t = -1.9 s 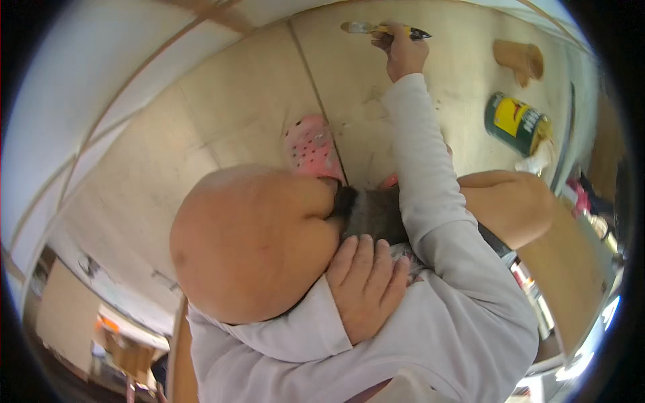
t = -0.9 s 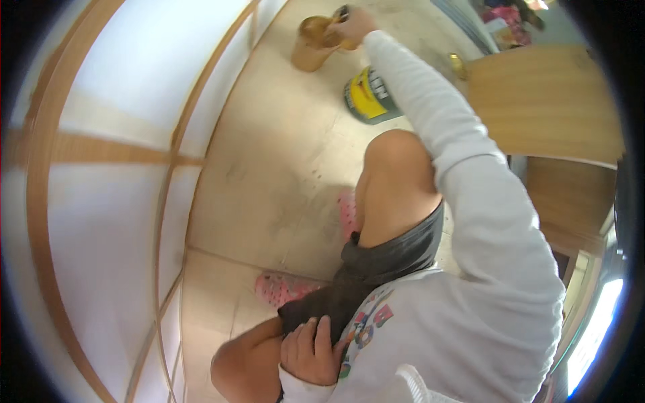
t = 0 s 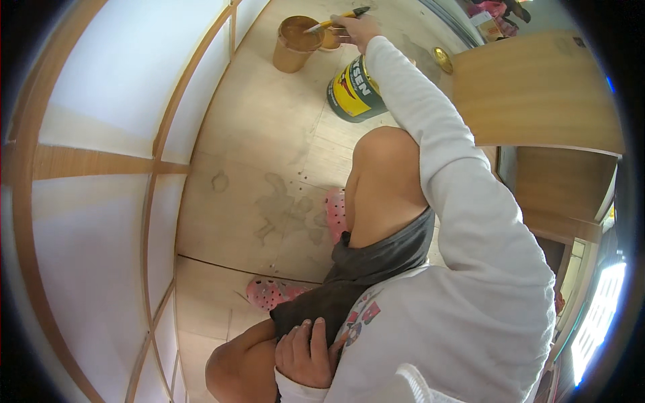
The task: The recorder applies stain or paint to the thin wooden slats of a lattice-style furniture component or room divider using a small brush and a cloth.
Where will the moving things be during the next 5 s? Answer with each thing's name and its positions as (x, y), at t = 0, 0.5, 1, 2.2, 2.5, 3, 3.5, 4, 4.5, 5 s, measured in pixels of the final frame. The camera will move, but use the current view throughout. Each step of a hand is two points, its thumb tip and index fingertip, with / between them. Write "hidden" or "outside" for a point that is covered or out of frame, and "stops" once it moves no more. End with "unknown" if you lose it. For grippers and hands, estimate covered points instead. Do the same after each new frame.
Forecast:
small yellow-handled paintbrush: (336, 21) (347, 28) (377, 12) (188, 230) (191, 241) (186, 272) (184, 269) (184, 263) (191, 274) (199, 194)
left hand: (341, 339)/(318, 319) (343, 332)/(321, 320) (348, 334)/(325, 319) (336, 374)/(321, 360) stops
right hand: (331, 16)/(334, 20) (348, 21)/(348, 21) (365, 15)/(362, 13) (187, 238)/(185, 230) (188, 244)/(182, 239) (185, 273)/(179, 271) (183, 274)/(179, 269) (184, 268)/(179, 263) (190, 271)/(183, 271) (192, 205)/(194, 195)

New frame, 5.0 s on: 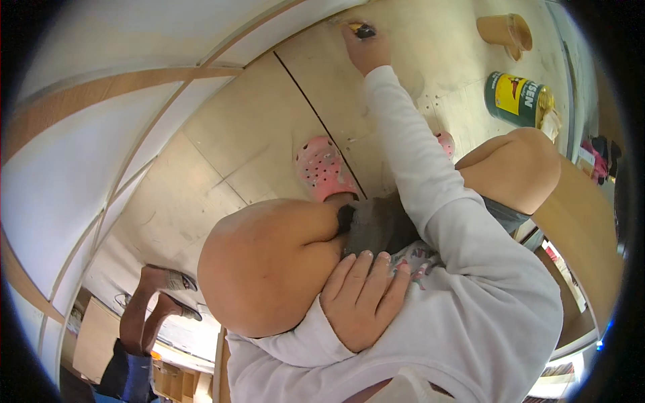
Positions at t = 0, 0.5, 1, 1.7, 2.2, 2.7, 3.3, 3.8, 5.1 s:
small yellow-handled paintbrush: (356, 27) (372, 19) (442, 272) (363, 309) (380, 277) (295, 229) (272, 284) (288, 357) (261, 360)
stained white cloth: (550, 123) (550, 123) (550, 123) (533, 105) (370, 83) (310, 179) (306, 94) (313, 43) (258, 93)
left hand: (391, 292)/(404, 269) (390, 292)/(403, 270) (384, 327)/(345, 210) (349, 251)/(372, 236) (374, 296)/(383, 269) (255, 229)/(289, 188) (244, 302)/(256, 252) (267, 381)/(280, 343) (246, 371)/(264, 351)
right hand: (340, 27)/(348, 24) (366, 17)/(373, 12) (459, 271)/(448, 270) (536, 110)/(540, 120) (373, 61)/(360, 55) (221, 183)/(193, 158) (303, 65)/(294, 65) (350, 17)/(348, 18) (269, 64)/(268, 66)

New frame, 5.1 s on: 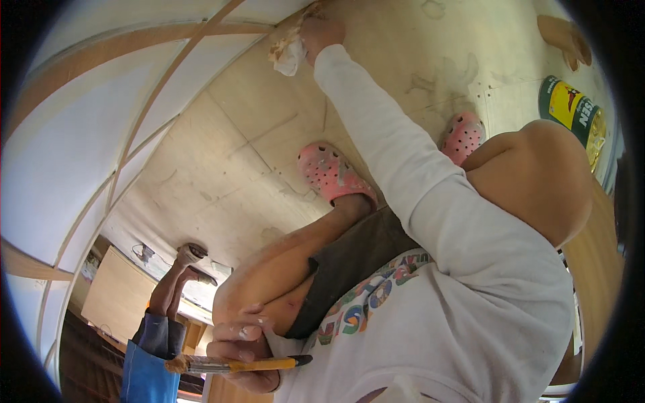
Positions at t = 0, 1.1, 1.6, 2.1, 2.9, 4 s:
small yellow-handled paintbrush: (242, 365) (139, 272) (115, 245) (127, 194) (95, 310) (161, 371)
stained white cloth: (289, 50) (240, 154) (195, 206) (231, 203) (356, 23) (332, 16)
left hand: (224, 374)/(248, 354) (161, 244)/(143, 252) (145, 212)/(143, 231) (153, 180)/(140, 190) (130, 244)/(126, 229) (172, 328)/(172, 347)
right hand: (303, 21)/(303, 23) (199, 151)/(195, 144) (193, 218)/(165, 183) (191, 196)/(169, 180) outside outside

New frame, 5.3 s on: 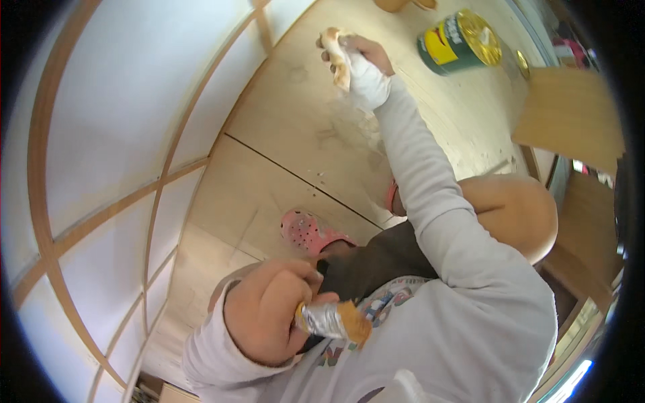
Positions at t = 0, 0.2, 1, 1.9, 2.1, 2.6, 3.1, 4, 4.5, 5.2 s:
small yellow-handled paintbrush: (312, 318) (264, 254) (192, 366) (180, 351) (167, 323) (240, 141) (382, 20) (482, 8) outside outside
stained white cloth: (355, 71) (359, 77) (228, 162) (260, 78) (300, 52) (520, 46) (479, 43) stops
left hand: (322, 294)/(297, 297) (291, 250)/(272, 253) (210, 338)/(200, 356) (203, 320)/(188, 337) (200, 294)/(180, 312) (279, 139)/(258, 140) outside/(385, 12) (571, 137)/(572, 126) (547, 155)/(552, 139) (514, 189)/(526, 167)
right hand: (334, 49)/(319, 47) (354, 44)/(336, 45) (227, 151)/(233, 148) (273, 61)/(273, 62) (310, 33)/(308, 31) (513, 32)/(523, 30) (442, 12)/outside (488, 10)/(487, 7) outside outside

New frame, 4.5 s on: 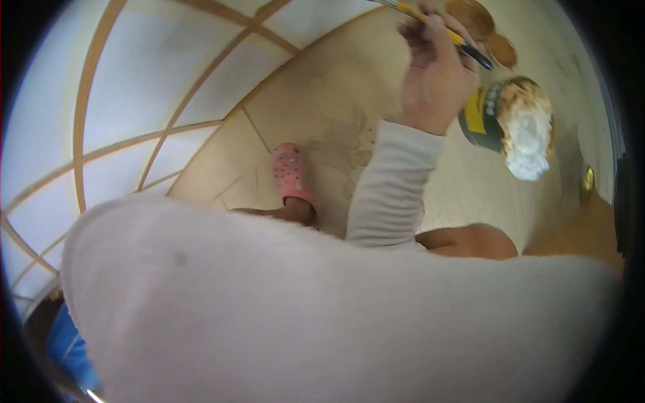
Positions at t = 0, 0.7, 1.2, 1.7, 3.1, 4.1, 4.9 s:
small yellow-handled paintbrush: (433, 25) (548, 32) hidden hidden (486, 27) (495, 23) (526, 35)
left hand: (425, 311)/(457, 301) (324, 298)/(353, 293) (324, 296)/(351, 296) (355, 292)/(383, 288) (334, 330)/(361, 314) (351, 277)/(375, 267) (398, 289)/(417, 272)
right hand: (441, 21)/(446, 13) (540, 24)/(546, 23) unknown

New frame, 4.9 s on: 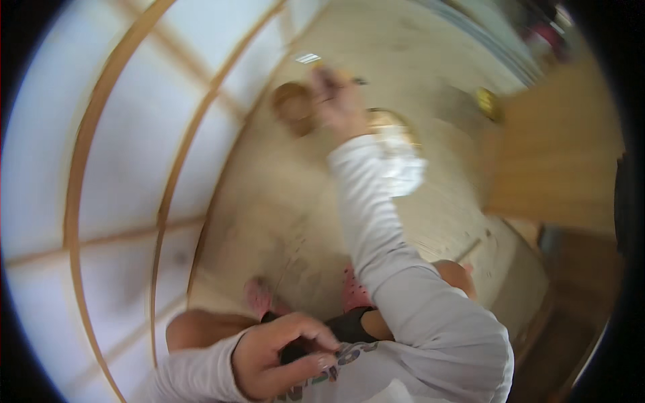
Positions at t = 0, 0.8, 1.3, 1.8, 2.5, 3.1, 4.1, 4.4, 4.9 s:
small yellow-handled paintbrush: (328, 70) (182, 176) (215, 250) (215, 273) (178, 264) (166, 249) (159, 253) (157, 254) (159, 270)
left hand: (318, 359)/(325, 341) (265, 391)/(252, 379) outside/(241, 393) outside/(231, 397) outside/(235, 402) outside stops
right hand: (328, 65)/(322, 66) (186, 177)/(185, 168) (208, 249)/(214, 241) (208, 273)/(214, 266) (172, 267)/(177, 256) (161, 252)/(164, 241) (158, 253)/(154, 248) (156, 254)/(151, 250) (157, 268)/(153, 264)

